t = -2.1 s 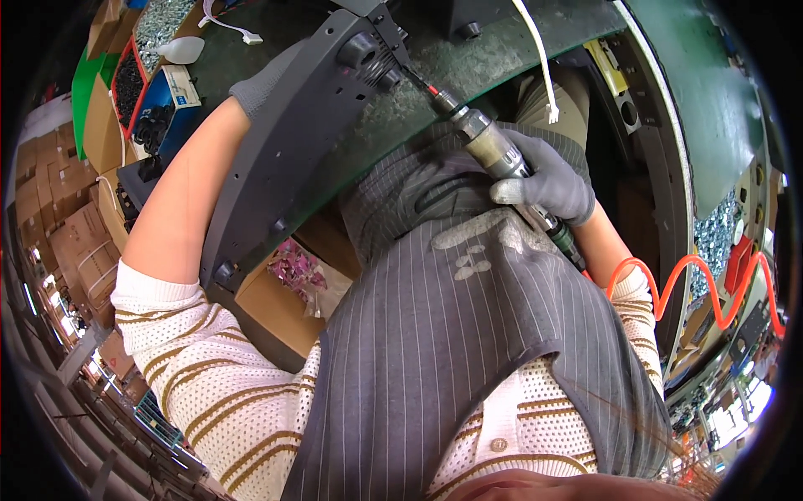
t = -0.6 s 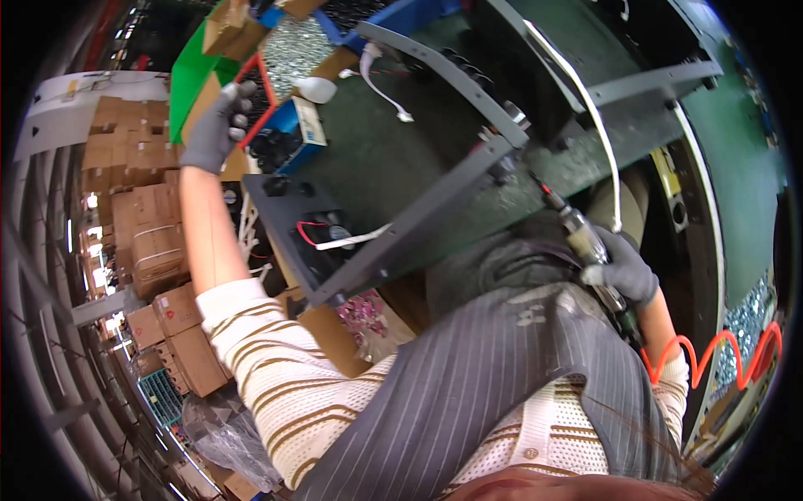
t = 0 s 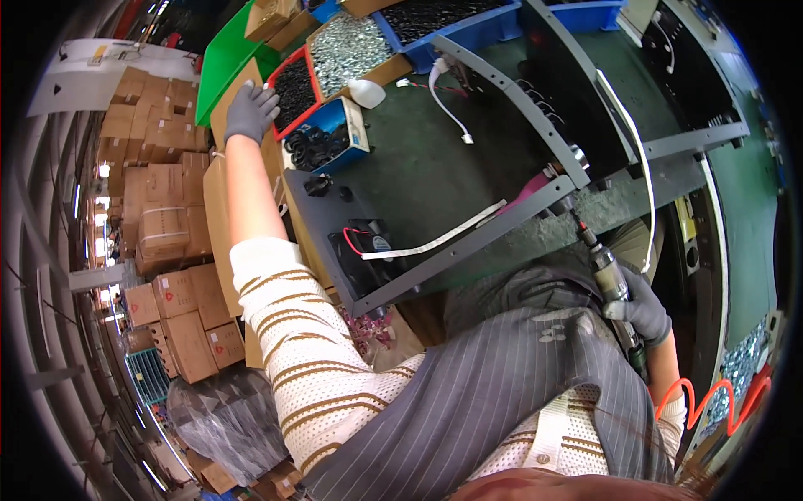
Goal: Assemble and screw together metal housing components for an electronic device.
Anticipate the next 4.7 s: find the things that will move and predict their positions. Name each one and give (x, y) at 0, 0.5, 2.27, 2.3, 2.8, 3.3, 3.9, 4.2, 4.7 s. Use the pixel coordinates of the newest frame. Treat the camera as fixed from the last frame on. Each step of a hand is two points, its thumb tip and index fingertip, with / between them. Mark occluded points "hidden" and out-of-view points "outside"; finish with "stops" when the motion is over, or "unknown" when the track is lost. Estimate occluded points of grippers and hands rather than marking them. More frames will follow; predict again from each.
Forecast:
pneumatic screwdriver: (611, 278) (654, 312) (730, 300) stops
black wired metal housing: (458, 213) (458, 213) (458, 213) (458, 213) (479, 194) (587, 138) (686, 37) (713, 52) (725, 65)
black wired metal housing: (640, 106) (635, 117) (757, 141) (757, 141) (755, 149) (771, 236) (774, 238) (778, 215) hidden
left hand: (249, 79)/(263, 86) (551, 81)/(595, 58) (515, 93)/(508, 15) (459, 94)/(432, 17) (333, 243)/(343, 221) (451, 185)/(455, 148) unknown
right hand: (608, 315)/(599, 270) (625, 323)/(627, 286) (750, 280)/(765, 265) (747, 264)/(762, 243) (742, 204)/(747, 197) (755, 279)/(755, 276) (747, 278)/(752, 267) (756, 252)/(758, 248) (756, 217)/(759, 224)

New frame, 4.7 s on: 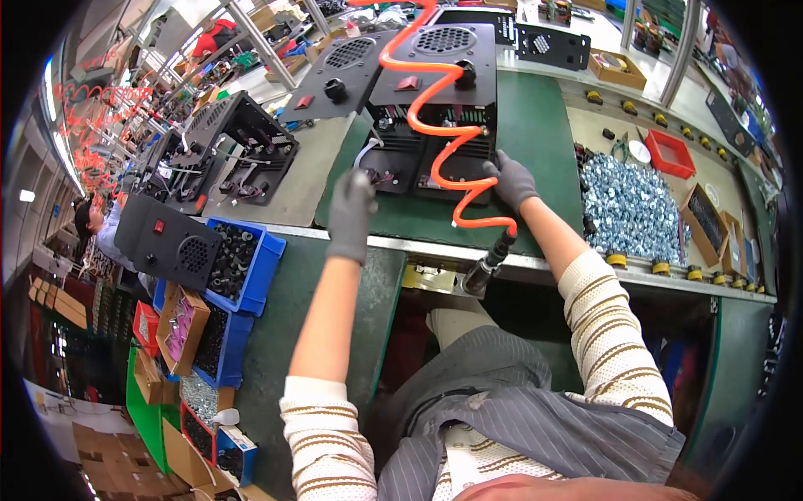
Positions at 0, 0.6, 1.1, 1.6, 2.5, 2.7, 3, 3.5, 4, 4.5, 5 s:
stack of bent metal panels: (718, 449) (718, 449) (715, 464) (707, 469) (726, 430) (733, 406) (741, 389) (751, 385) stops
left hand: (363, 175)/(362, 169) (381, 269)/(377, 228) (369, 261)/(370, 224) (360, 257)/(360, 225) (362, 262)/(367, 227) (361, 264)/(365, 230) (364, 266)/(368, 231) (368, 270)/(372, 235) (378, 278)/(380, 240) (378, 284)/(377, 244) (379, 277)/(381, 240)
right hand: (491, 164)/(504, 155) (638, 220)/(646, 211) unknown

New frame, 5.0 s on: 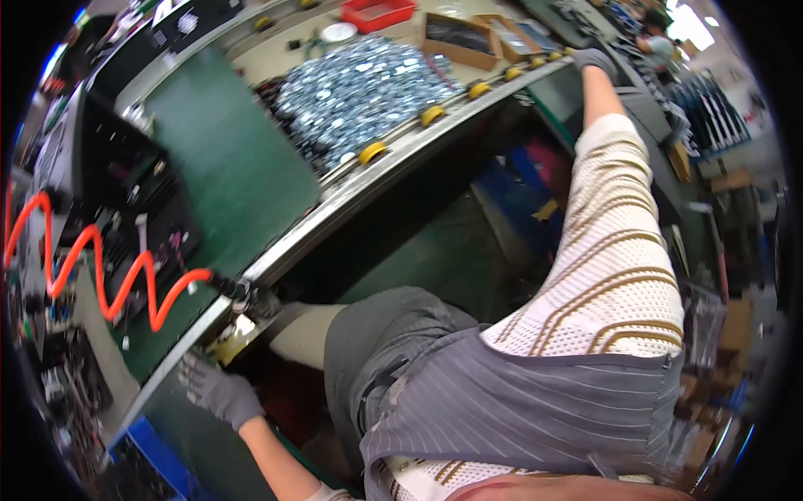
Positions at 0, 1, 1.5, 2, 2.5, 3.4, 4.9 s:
bent vented metal panel: hidden hidden (493, 111) (271, 425) outside (286, 471) (276, 469)
bent vented metal panel: hidden hidden (495, 93) (273, 441) (304, 474) (223, 442) (225, 446)
left hand: (217, 378)/(185, 352) (222, 389)/(186, 365) (218, 378)/(186, 356) (226, 484)/(205, 447) outside (361, 465)/(311, 472) (365, 460)/(312, 458)
right hand: (572, 48)/(592, 58) (562, 59)/(563, 66) (563, 70)/(533, 57) (345, 411)/(297, 410) (283, 435)/(264, 419) (221, 394)/(196, 376) (175, 473)/(151, 469)

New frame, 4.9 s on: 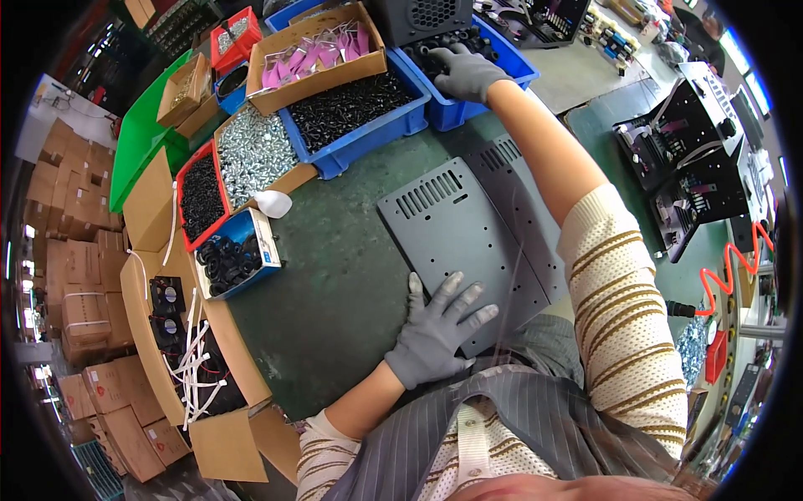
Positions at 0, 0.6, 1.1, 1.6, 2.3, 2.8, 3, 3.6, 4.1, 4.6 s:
handful of black rubber feet: hidden hidden hidden (445, 62) (463, 177) (486, 242) (503, 231) (495, 228) stops
left hand: (473, 362)/(494, 310) (480, 363)/(500, 310) (487, 363)/(500, 310) (489, 360)/(501, 308) (475, 358)/(492, 304) (475, 266)/(466, 187) (475, 250)/(476, 196) (405, 220)/(387, 186) (406, 217)/(395, 190) (385, 230)/(383, 210)
right hand: (436, 83)/(436, 47) (440, 84)/(449, 45) (446, 74)/(449, 42) (454, 70)/(450, 54) (469, 188)/(453, 171) (501, 250)/(495, 187) (528, 246)/(537, 187) (547, 230)/(548, 202) (503, 106)/(503, 103) (549, 250)/(526, 244)

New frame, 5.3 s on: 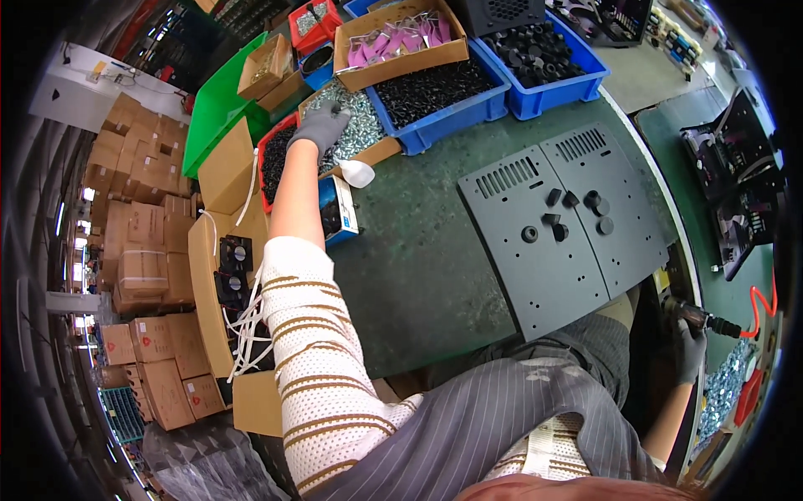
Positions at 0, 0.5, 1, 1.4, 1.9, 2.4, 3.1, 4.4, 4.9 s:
pneumatic screwdriver: (693, 316) (686, 304) (690, 307) (686, 300) (736, 325) (700, 287) (683, 307) (494, 129) (493, 127)
handful of silver screws: hidden (319, 125) (307, 123) (307, 124) (316, 151) (527, 288) (541, 310) hidden hidden
left hand: (350, 112)/(336, 103) (319, 114)/(326, 108) (300, 102)/(304, 102) (295, 106)/(300, 102) (300, 132)/(308, 116) (526, 259)/(546, 256) (539, 278)/(556, 293) (486, 193)/(480, 174) (501, 186)/(494, 173)
right hand: (684, 320)/(685, 311) (684, 315)/(691, 299) (682, 318)/(687, 291) (672, 308)/(683, 292) (745, 359)/(770, 291) (659, 339)/(721, 268) (668, 346)/(697, 273) (478, 109)/(479, 97) (483, 106)/(467, 90)

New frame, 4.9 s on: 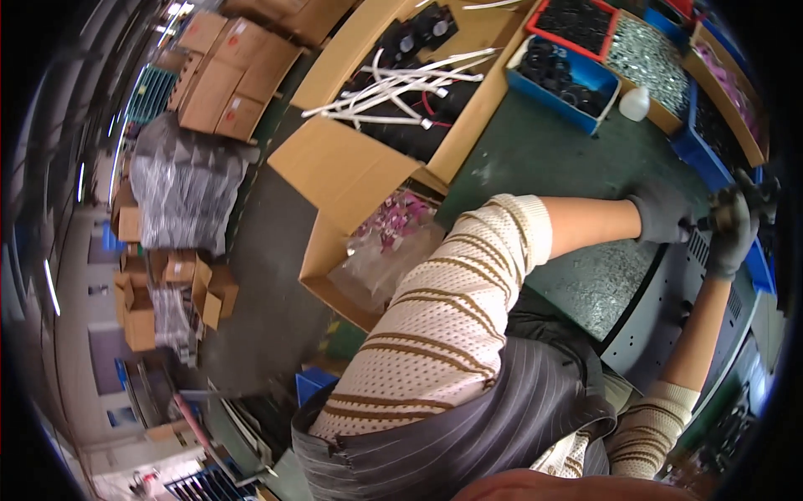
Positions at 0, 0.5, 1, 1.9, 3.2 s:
pneumatic screwdriver: (734, 213) (735, 201) (766, 258) (725, 415) (739, 410)
left hand: (685, 237)/(687, 223) (689, 232)/(693, 218) (684, 188)/(687, 198) (673, 277)/(677, 291) (703, 277)/(714, 276)
right hand: (739, 194)/(736, 170) (742, 185)/(736, 164) (780, 259)/(779, 223) unknown

